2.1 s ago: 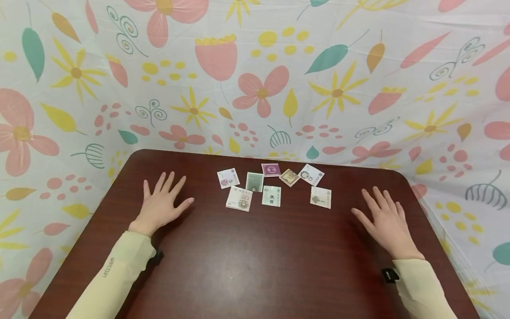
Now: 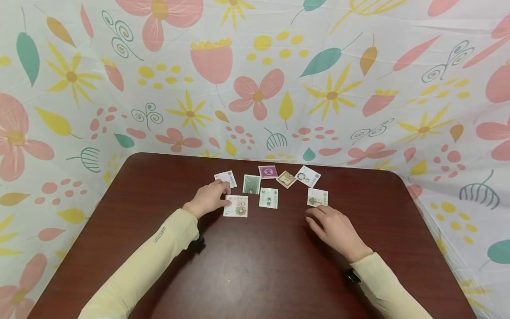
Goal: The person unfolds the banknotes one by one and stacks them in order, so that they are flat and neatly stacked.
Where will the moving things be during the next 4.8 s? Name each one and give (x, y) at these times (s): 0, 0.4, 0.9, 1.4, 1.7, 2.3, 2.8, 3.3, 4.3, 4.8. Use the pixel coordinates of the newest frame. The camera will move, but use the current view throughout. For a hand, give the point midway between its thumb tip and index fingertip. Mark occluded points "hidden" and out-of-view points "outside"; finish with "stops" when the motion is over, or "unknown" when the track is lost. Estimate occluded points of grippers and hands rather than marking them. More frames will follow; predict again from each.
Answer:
beige 20 banknote: (236, 206) (236, 208) (249, 221) (264, 225) (266, 226) (262, 230) (260, 228) (265, 229) (264, 224) (266, 222)
left hand: (238, 200) (239, 202) (252, 211) (263, 215) (265, 215) (263, 217) (262, 216) (256, 212) (250, 216) (254, 220)
right hand: (315, 216) (305, 216) (285, 217) (280, 215) (282, 215) (281, 219) (280, 222) (288, 222) (294, 220) (295, 220)

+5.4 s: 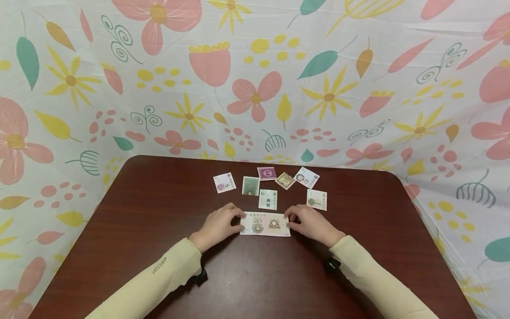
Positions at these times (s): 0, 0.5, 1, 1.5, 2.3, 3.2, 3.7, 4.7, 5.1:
blue 10 banknote: (307, 177) (307, 177) (306, 177) (307, 177) (313, 178) (321, 174) (306, 183) (284, 199) (276, 208)
right hand: (296, 219) (318, 188) (322, 175) (322, 179) (332, 179) (340, 174) (327, 180) (303, 194) (292, 198)

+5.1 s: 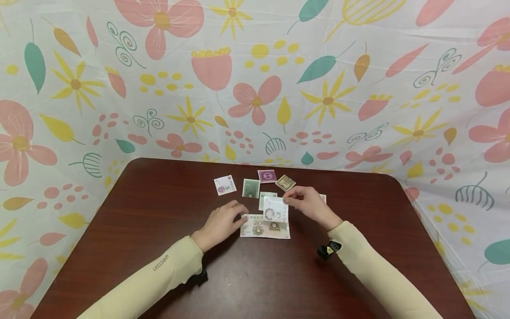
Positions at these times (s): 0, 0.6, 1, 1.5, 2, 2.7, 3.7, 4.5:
blue 10 banknote: (276, 209) (268, 222) (268, 224) (259, 212) (260, 211) (260, 210) (265, 207) (265, 219)
left hand: (256, 217) (266, 211) (267, 217) (258, 211) (257, 209) (258, 209) (251, 209) (252, 220)
right hand: (292, 200) (278, 207) (274, 207) (280, 203) (279, 202) (280, 194) (295, 196) (295, 218)

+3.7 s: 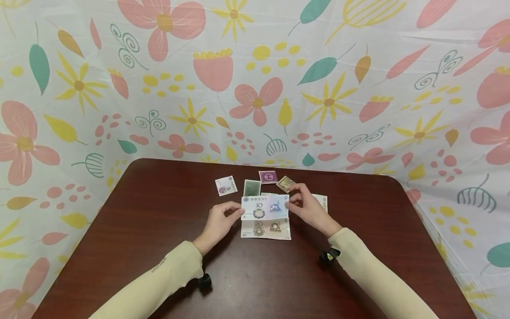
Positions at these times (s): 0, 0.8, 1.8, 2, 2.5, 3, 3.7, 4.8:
blue 10 banknote: (265, 207) (266, 220) (266, 226) stops
left hand: (252, 210) (253, 221) (252, 229) (252, 228) (252, 227) (253, 226) (233, 188) (227, 185)
right hand: (296, 197) (295, 219) (294, 225) stops

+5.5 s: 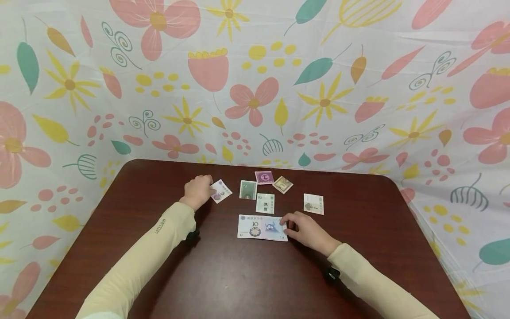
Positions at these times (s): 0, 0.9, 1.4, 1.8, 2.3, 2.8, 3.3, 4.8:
light purple 5 banknote: (219, 191) (218, 194) (223, 198) (234, 202) (251, 211) (262, 217) (263, 217) (265, 211)
left hand: (222, 188) (217, 191) (221, 195) (232, 201) (249, 210) (260, 217) (261, 216) (252, 212)
right hand: (291, 228) (292, 228) (292, 228) (292, 229) (286, 217) (279, 210) (282, 207) (295, 209)

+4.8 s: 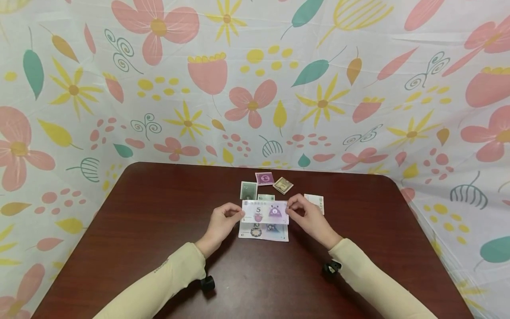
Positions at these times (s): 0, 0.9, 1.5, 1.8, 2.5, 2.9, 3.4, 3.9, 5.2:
light purple 5 banknote: (265, 212) (264, 223) (263, 227) stops
left hand: (252, 213) (252, 223) (252, 228) stops
right hand: (294, 209) (291, 226) (290, 230) (290, 230) (289, 229) (289, 229) (289, 229) (288, 220) (281, 203)

